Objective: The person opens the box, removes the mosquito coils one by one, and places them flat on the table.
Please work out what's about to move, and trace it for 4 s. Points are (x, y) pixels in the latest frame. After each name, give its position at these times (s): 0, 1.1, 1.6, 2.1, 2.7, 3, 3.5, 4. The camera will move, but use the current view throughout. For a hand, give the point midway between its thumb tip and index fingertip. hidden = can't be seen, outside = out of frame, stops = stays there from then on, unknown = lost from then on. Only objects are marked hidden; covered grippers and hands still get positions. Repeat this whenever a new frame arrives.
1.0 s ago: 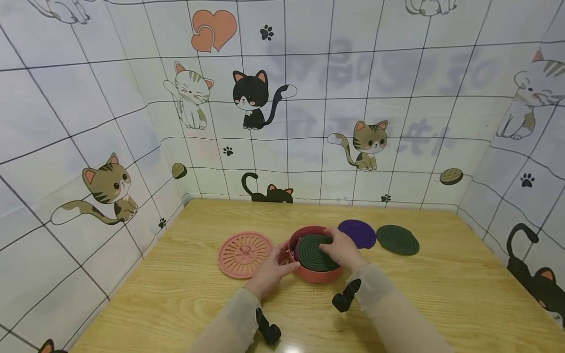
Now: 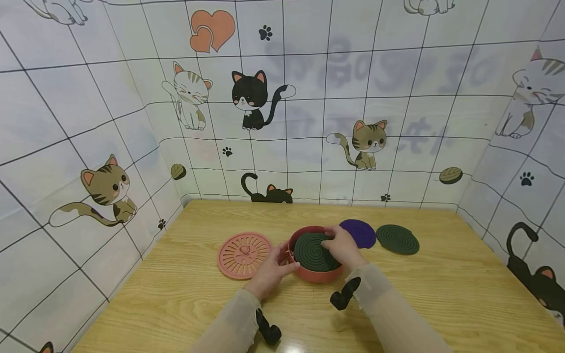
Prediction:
green mosquito coil: (317, 252) (316, 251) (316, 251) (315, 251) (316, 250) (316, 250) (317, 250) (327, 242)
right hand: (326, 236) (329, 234) (329, 237) (329, 237) (329, 237) (329, 237) (332, 237) (345, 234)

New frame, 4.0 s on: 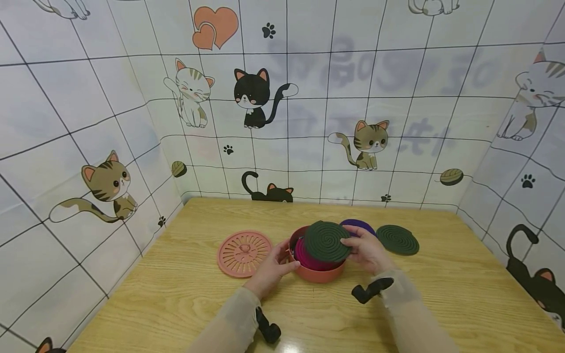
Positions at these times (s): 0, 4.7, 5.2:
green mosquito coil: (328, 241) (441, 247) (441, 247)

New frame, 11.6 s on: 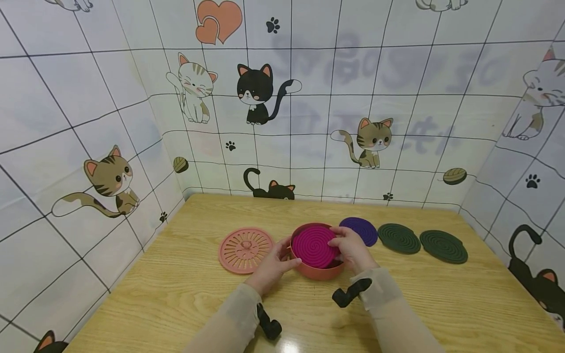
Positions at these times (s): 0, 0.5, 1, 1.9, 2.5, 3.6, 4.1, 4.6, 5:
magenta mosquito coil: (315, 246) (315, 246) (317, 244) (334, 240) (358, 245) (380, 270) (372, 270) stops
right hand: (333, 236) (333, 236) (335, 235) (353, 232) (375, 237) (392, 261) stops

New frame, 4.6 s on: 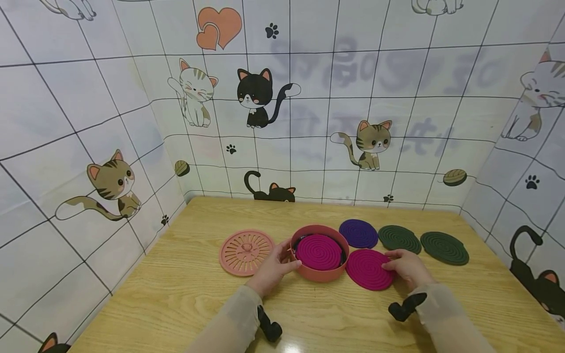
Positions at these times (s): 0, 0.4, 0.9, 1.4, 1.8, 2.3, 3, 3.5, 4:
right hand: (388, 261) (390, 261) (392, 252) (357, 231) (338, 229) (331, 233) stops

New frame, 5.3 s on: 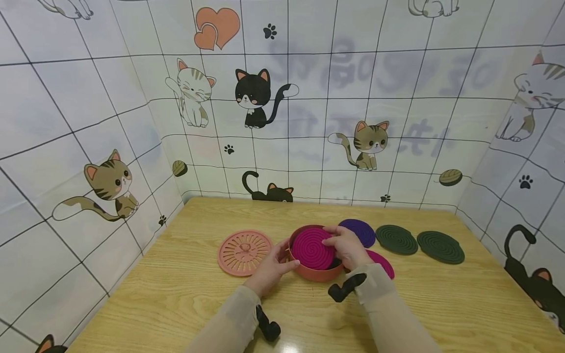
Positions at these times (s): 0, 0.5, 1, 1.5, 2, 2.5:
magenta mosquito coil: (313, 248) (313, 248) (314, 248) (314, 248) (322, 245) (341, 241)
right hand: (326, 236) (327, 237) (327, 237) (328, 237) (337, 233) (357, 230)

